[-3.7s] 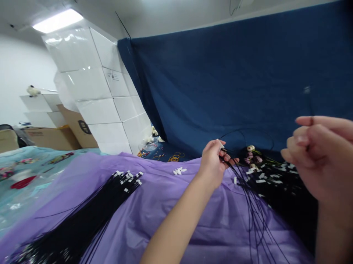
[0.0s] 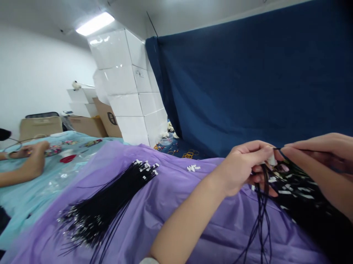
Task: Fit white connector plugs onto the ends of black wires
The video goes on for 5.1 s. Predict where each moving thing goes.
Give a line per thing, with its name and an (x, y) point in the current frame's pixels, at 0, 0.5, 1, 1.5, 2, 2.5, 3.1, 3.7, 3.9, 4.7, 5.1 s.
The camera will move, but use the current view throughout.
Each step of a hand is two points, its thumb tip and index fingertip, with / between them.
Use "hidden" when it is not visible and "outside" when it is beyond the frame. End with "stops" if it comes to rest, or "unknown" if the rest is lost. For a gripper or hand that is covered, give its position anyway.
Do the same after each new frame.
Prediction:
black wire bundle with white connectors: (266, 180) (265, 178) (259, 175) (248, 159) (250, 158) (252, 155) (259, 161) (262, 163) (259, 164) (267, 167) (266, 164)
left hand: (283, 150)/(281, 160) (280, 150)/(279, 161) (276, 146)/(269, 156) (237, 128)/(242, 134) (240, 128)/(243, 134) (241, 127)/(244, 133) (253, 128)/(250, 136) (258, 132)/(254, 141) (256, 130)/(256, 140) (264, 132)/(266, 141) (264, 131)/(265, 138)

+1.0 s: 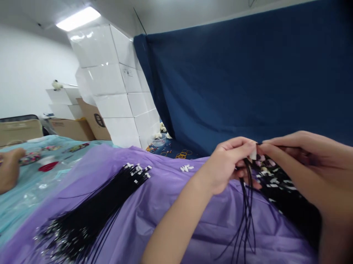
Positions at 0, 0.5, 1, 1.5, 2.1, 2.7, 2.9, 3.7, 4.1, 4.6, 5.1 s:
black wire bundle with white connectors: (248, 175) (238, 158) (240, 158) (242, 155) (248, 160) (251, 162) (248, 163) (256, 166) (255, 163) (250, 161) (257, 166)
left hand: (263, 145)/(257, 155) (227, 128)/(231, 134) (229, 128)/(233, 134) (231, 127)/(233, 133) (241, 128)/(239, 135) (246, 131)/(243, 140) (245, 130)/(245, 139) (252, 132)/(254, 140) (251, 130)/(253, 136) (254, 134)/(256, 138) (256, 134)/(256, 145)

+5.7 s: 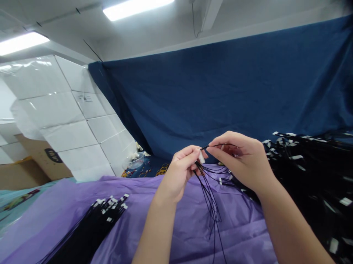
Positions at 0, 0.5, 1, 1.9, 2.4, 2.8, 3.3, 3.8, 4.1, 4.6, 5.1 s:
black wire bundle with white connectors: (204, 175) (205, 175) (198, 168) (192, 165) (191, 164) (190, 162) (191, 163) (193, 166) (193, 166) (193, 166) (195, 168)
left hand: (202, 149)/(205, 159) (203, 150)/(207, 160) (188, 141)/(192, 146) (183, 136)/(184, 142) (183, 137)/(184, 141) (182, 138)/(185, 140) (187, 140)/(190, 143) (192, 144)/(197, 150) (191, 144)/(196, 151) (192, 145)/(197, 152) (197, 147)/(199, 157)
right hand: (209, 149)/(209, 148) (211, 150)/(210, 152) (218, 144)/(217, 138) (199, 166)/(200, 174) (213, 145)/(213, 148) (263, 122)/(244, 120) (284, 111)/(276, 118) (212, 150)/(215, 155) (214, 149)/(219, 156) (214, 151)/(218, 157) (216, 150)/(218, 154)

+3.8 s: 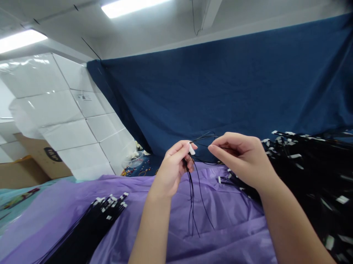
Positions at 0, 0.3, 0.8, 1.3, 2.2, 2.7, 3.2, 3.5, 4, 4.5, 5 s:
black wire bundle with white connectors: (192, 165) (192, 165) (192, 165) (194, 167) (203, 172) (204, 172) (197, 161) (193, 160) (192, 155) (191, 153) (192, 158)
left hand: (191, 143)/(196, 148) (190, 142)/(195, 150) (191, 144)/(195, 151) (196, 146)/(198, 155) (203, 148)/(202, 161) (203, 149)/(202, 162) (189, 139)/(191, 142) (181, 140)/(184, 141) (180, 138)/(182, 139) (181, 138)/(185, 140) (191, 140)/(195, 143)
right hand: (211, 149)/(214, 154) (213, 148)/(217, 155) (213, 150)/(216, 156) (215, 149)/(217, 153) (208, 150)/(209, 153) (209, 151)/(209, 154) (219, 140)/(218, 138) (202, 163)/(202, 164) (211, 149)/(208, 151) (262, 115)/(257, 118) (221, 139)/(222, 140)

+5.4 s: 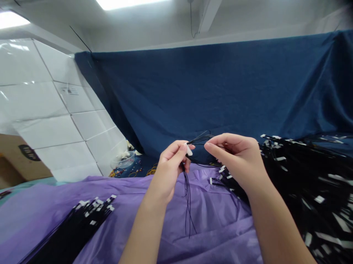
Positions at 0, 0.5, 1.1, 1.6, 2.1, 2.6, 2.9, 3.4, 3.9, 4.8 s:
black wire bundle with white connectors: (188, 163) (187, 161) (190, 163) (193, 168) (193, 169) (172, 154) (175, 154) (173, 162) (170, 163) (151, 166)
left hand: (188, 143)/(192, 150) (190, 145)/(194, 148) (193, 147)/(197, 148) (194, 146)/(198, 157) (195, 147)/(199, 157) (149, 139)/(156, 138) (152, 137)/(158, 136) (154, 136)/(159, 141) (143, 135)/(151, 139) (138, 139)/(143, 146)
right hand: (205, 145)/(206, 148) (205, 145)/(207, 152) (206, 143)/(210, 154) (201, 150)/(201, 152) (201, 152)/(202, 150) (194, 151)/(196, 155) (179, 172)/(185, 181) (184, 177)/(199, 185) (179, 186)/(183, 194) (170, 198)/(179, 204)

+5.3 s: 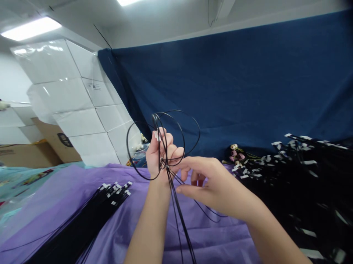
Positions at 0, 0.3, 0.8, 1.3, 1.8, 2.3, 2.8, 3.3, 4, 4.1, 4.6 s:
black wire bundle with white connectors: (167, 158) (168, 158) (176, 158) (180, 158) (182, 157) (194, 158) (200, 160) (200, 162) (200, 162) (200, 162) (203, 164)
left hand: (155, 130)/(162, 136) (156, 130)/(161, 138) (161, 131)/(166, 137) (162, 131)/(168, 137) (163, 131)/(168, 137) (177, 129)/(183, 135) (188, 134)/(193, 143) (188, 135)/(194, 145) (189, 135)/(194, 145) (190, 135)/(195, 145) (194, 135)/(199, 145)
right hand: (181, 189)/(172, 179) (178, 183)/(168, 181) (186, 174)/(180, 176) (203, 154)/(207, 154) (300, 130)/(284, 133) (304, 160)/(296, 152) (220, 145)/(226, 150) (219, 147)/(224, 152) (217, 147)/(221, 150) (216, 148)/(219, 150) (211, 149)/(208, 149)

